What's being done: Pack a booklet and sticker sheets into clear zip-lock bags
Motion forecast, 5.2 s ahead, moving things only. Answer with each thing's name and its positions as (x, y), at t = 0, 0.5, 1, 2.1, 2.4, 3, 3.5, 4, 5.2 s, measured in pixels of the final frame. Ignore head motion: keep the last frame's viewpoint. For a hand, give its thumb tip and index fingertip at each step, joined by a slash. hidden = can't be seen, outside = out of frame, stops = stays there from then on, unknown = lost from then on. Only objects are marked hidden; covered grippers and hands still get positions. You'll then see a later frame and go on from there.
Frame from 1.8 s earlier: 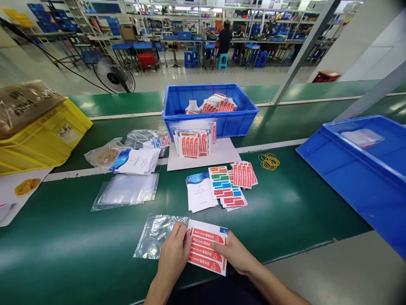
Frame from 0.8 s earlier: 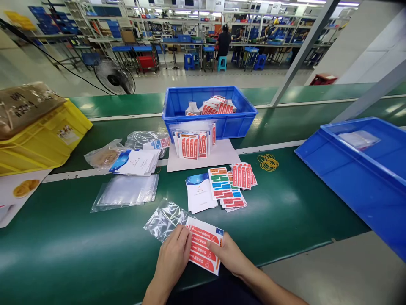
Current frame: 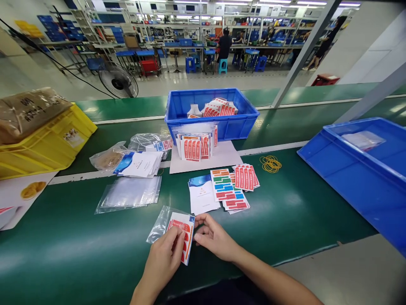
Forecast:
booklet and red sticker sheet set: (180, 236) (181, 242) (193, 245) (194, 150) stops
clear zip-lock bag: (171, 231) (186, 238) (192, 242) (193, 144) stops
white and blue booklet: (202, 193) (202, 193) (202, 193) (202, 193) (202, 193) (181, 209) (183, 212) (197, 210) hidden
multicolour sticker sheet: (223, 185) (223, 185) (223, 185) (223, 185) (223, 185) (223, 185) (220, 181) (184, 219) hidden
red sticker sheet: (245, 177) (245, 177) (245, 177) (245, 177) (245, 177) (245, 177) (245, 177) (245, 177) (182, 228)
left hand: (184, 238)/(183, 245) (185, 218)/(185, 215) (184, 216)/(183, 224) (158, 198)/(160, 191) (163, 198)/(165, 194) (176, 204)/(177, 198) (179, 205)/(180, 200) (185, 212)/(183, 205) (179, 233)/(179, 228)
right hand: (195, 238)/(193, 225) (193, 215)/(195, 222) (199, 214)/(200, 218) (189, 140)/(190, 132) (192, 218)/(190, 189) (205, 209)/(204, 185) (219, 170)/(221, 170) (219, 189)/(218, 173) (186, 229)/(186, 204)

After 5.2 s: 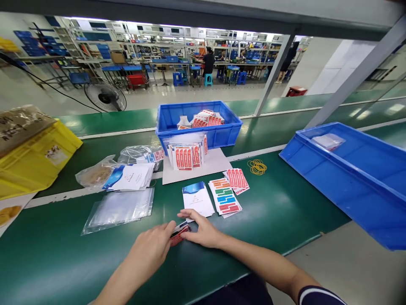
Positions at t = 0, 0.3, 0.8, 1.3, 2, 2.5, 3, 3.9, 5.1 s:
red sticker sheet: (178, 235) (172, 237) (166, 239) (175, 240) (176, 247) (184, 232) (208, 235) (217, 260) (189, 234)
clear zip-lock bag: hidden (120, 208) (119, 209) (162, 208) (172, 209) (165, 215) (140, 251) (170, 248) (183, 232)
left hand: (175, 242)/(175, 237) (164, 231)/(160, 229) (147, 213)/(148, 216) (174, 223)/(167, 231) (170, 223)/(168, 231) (164, 225)/(162, 235) (154, 253)/(151, 263) (199, 251)/(199, 260) (175, 223)/(170, 207)
right hand: (182, 238)/(180, 212) (176, 235)/(173, 234) (178, 238)/(173, 233) (179, 227)/(175, 230) (182, 233)/(178, 237) (188, 222)/(186, 228) (216, 241)/(210, 235) (228, 264)/(216, 263) (196, 221)/(191, 221)

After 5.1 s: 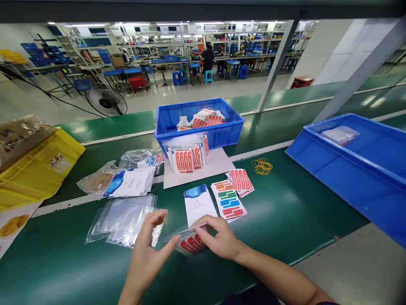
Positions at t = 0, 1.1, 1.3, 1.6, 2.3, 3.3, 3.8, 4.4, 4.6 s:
red sticker sheet: (192, 242) (197, 234) (189, 164) (193, 159) stops
clear zip-lock bag: (186, 240) (193, 231) (188, 158) (192, 156) stops
white and blue booklet: (200, 204) (200, 204) (200, 204) (200, 204) (184, 223) (199, 222) (199, 219) (202, 217) (206, 212)
multicolour sticker sheet: (227, 200) (227, 200) (227, 200) (227, 200) (227, 200) (186, 225) (186, 224) (189, 226) hidden
red sticker sheet: (239, 180) (239, 180) (239, 180) (239, 180) (239, 180) (239, 180) (240, 178) (241, 180) (193, 224)
left hand: (176, 233)/(169, 217) (173, 228)/(171, 218) (165, 219)/(162, 210) (169, 218)/(170, 212) (177, 218)/(178, 211) (182, 224)/(181, 214) (184, 222)/(182, 214) (185, 222)/(185, 213) (187, 222)/(192, 215)
right hand: (198, 231)/(192, 231) (188, 207)/(187, 210) (186, 158)/(187, 148) (192, 233)/(187, 205) (222, 227)/(218, 200) (243, 193)/(239, 178) (250, 189)/(242, 185) (251, 193)/(244, 188) (214, 241)/(207, 238)

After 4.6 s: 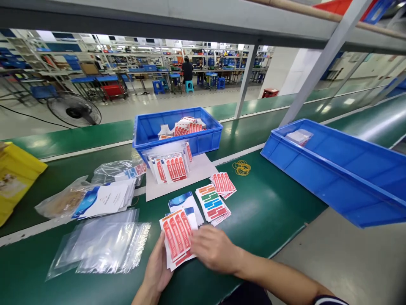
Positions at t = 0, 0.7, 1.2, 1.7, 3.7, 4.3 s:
red sticker sheet: (178, 234) (177, 260) (177, 256) (166, 248) (204, 239) (214, 274)
clear zip-lock bag: hidden (117, 249) (114, 249) (121, 235) (131, 276) (163, 285)
left hand: (172, 233)/(177, 225) (167, 268)/(166, 266) (127, 266)/(129, 273) (146, 241)/(142, 246) (147, 269)/(144, 279) (191, 263)/(192, 272)
right hand: (199, 248)/(192, 246) (179, 263)/(173, 258) (185, 252)/(178, 251) (171, 240)/(164, 240) (209, 245)/(202, 239) (218, 272)/(210, 266)

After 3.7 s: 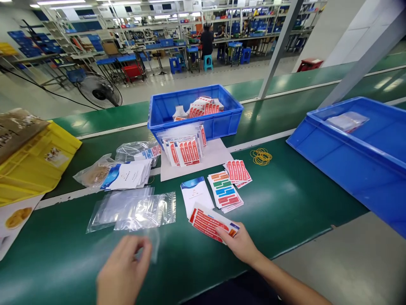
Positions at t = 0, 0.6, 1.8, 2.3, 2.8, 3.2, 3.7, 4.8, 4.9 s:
red sticker sheet: (213, 225) (220, 257) (216, 256) (203, 249) (173, 235) (181, 238) (196, 245) (196, 253) (195, 252)
clear zip-lock bag: (145, 246) (172, 257) (173, 260) (178, 243) (181, 240) (178, 233) (191, 241) (190, 249) (190, 248)
left hand: (159, 242)/(156, 249) (199, 242)/(200, 250) (201, 247)/(203, 250) (200, 246)/(202, 250) (189, 240)/(191, 242) (174, 217)/(173, 221) (181, 223)/(181, 231) (188, 227)/(187, 233) (186, 227)/(185, 233)
right hand: (217, 230)/(210, 223) (225, 257)/(217, 248) (223, 253)/(217, 250) (207, 247)/(205, 253) (188, 235)/(191, 232) (196, 211)/(196, 215) (198, 220)/(200, 224) (197, 224)/(196, 226) (197, 224)/(196, 224)

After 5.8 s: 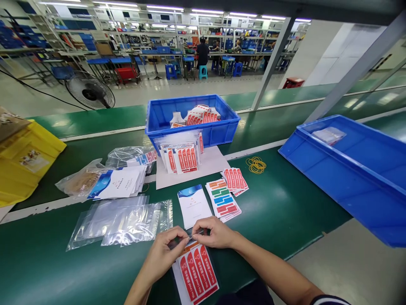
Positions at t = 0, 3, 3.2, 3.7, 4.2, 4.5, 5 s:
red sticker sheet: (198, 273) (196, 248) (191, 258) (193, 233) (182, 159) (184, 162) (184, 162)
clear zip-lock bag: (195, 269) (194, 245) (189, 253) (189, 232) (181, 154) (183, 158) (183, 158)
white and blue booklet: (194, 205) (194, 205) (194, 205) (194, 205) (194, 205) (194, 205) (179, 223)
left hand: (189, 238)/(190, 244) (193, 240)/(189, 245) (186, 240)/(183, 244) (158, 231)/(162, 231) (150, 224)/(153, 224) (153, 222)/(156, 222) (174, 222)/(176, 217)
right hand: (196, 237)/(193, 238) (192, 241)/(190, 242) (192, 242)/(193, 241) (188, 219)/(191, 218) (180, 170)/(178, 149) (183, 232)/(178, 199) (192, 247)/(188, 220)

